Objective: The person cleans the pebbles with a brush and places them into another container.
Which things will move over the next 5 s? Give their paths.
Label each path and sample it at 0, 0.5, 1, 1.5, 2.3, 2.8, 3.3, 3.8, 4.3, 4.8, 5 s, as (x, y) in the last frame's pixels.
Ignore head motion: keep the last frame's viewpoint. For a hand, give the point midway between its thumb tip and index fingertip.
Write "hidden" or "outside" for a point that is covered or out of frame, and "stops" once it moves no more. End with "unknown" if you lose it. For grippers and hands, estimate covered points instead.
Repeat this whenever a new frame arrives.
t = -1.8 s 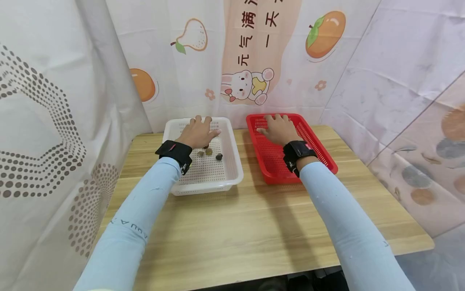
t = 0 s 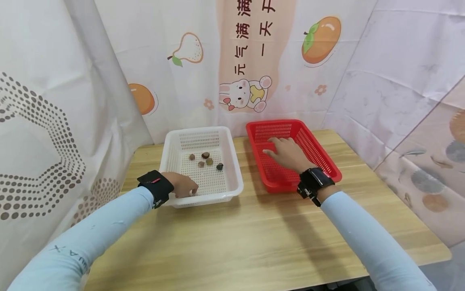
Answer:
pink cleaning brush: hidden hidden hidden (222, 190) (201, 182) (195, 188) (195, 183) (183, 160) (178, 157) stops
left hand: (194, 197) (212, 193) (212, 196) (228, 194) (205, 173) (189, 187) (186, 187) (174, 173) (169, 173) stops
right hand: (271, 147) (270, 149) (272, 149) (272, 150) (274, 155) (250, 172) (238, 187) (238, 189) (237, 189) stops

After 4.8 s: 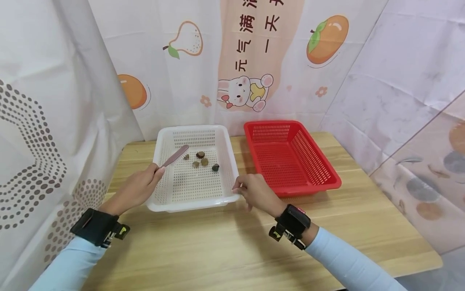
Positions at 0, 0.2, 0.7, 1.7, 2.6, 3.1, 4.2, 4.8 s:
pink cleaning brush: (172, 158) (173, 157) (168, 158) (170, 159) (169, 159) (169, 158) (184, 155) (196, 164)
yellow-brown pebble: (204, 162) (204, 162) (204, 162) hidden hidden (204, 157) (214, 167) (211, 167)
left hand: (163, 175) (163, 174) (162, 174) (163, 176) (163, 176) (162, 175) (177, 173) (186, 180)
right hand: (237, 194) (234, 192) (204, 160) (204, 160) (202, 164) (208, 165) (217, 171) (216, 172)

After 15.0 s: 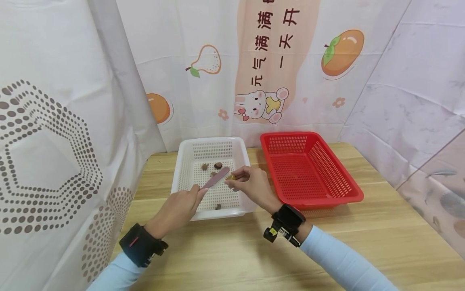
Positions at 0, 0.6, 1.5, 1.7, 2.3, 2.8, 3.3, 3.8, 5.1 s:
pink cleaning brush: (214, 179) (213, 179) (203, 182) stops
yellow-brown pebble: (230, 178) (231, 178) (275, 165) (285, 162) (296, 158) (300, 158) (302, 158) (303, 155) (302, 152)
left hand: (205, 198) (203, 198) (193, 198) stops
right hand: (232, 182) (233, 181) (277, 169) (287, 166) (298, 160) (304, 161) (307, 159) (306, 156) (305, 155)

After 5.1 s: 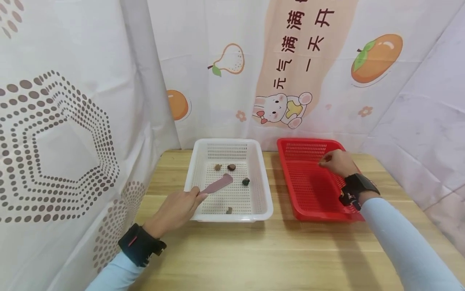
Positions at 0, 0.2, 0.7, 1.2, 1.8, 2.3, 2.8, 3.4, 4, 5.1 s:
right hand: (325, 165) (327, 165) (327, 166) (328, 167) (326, 167) (328, 168) (328, 171) (319, 159) (294, 163) (255, 181)

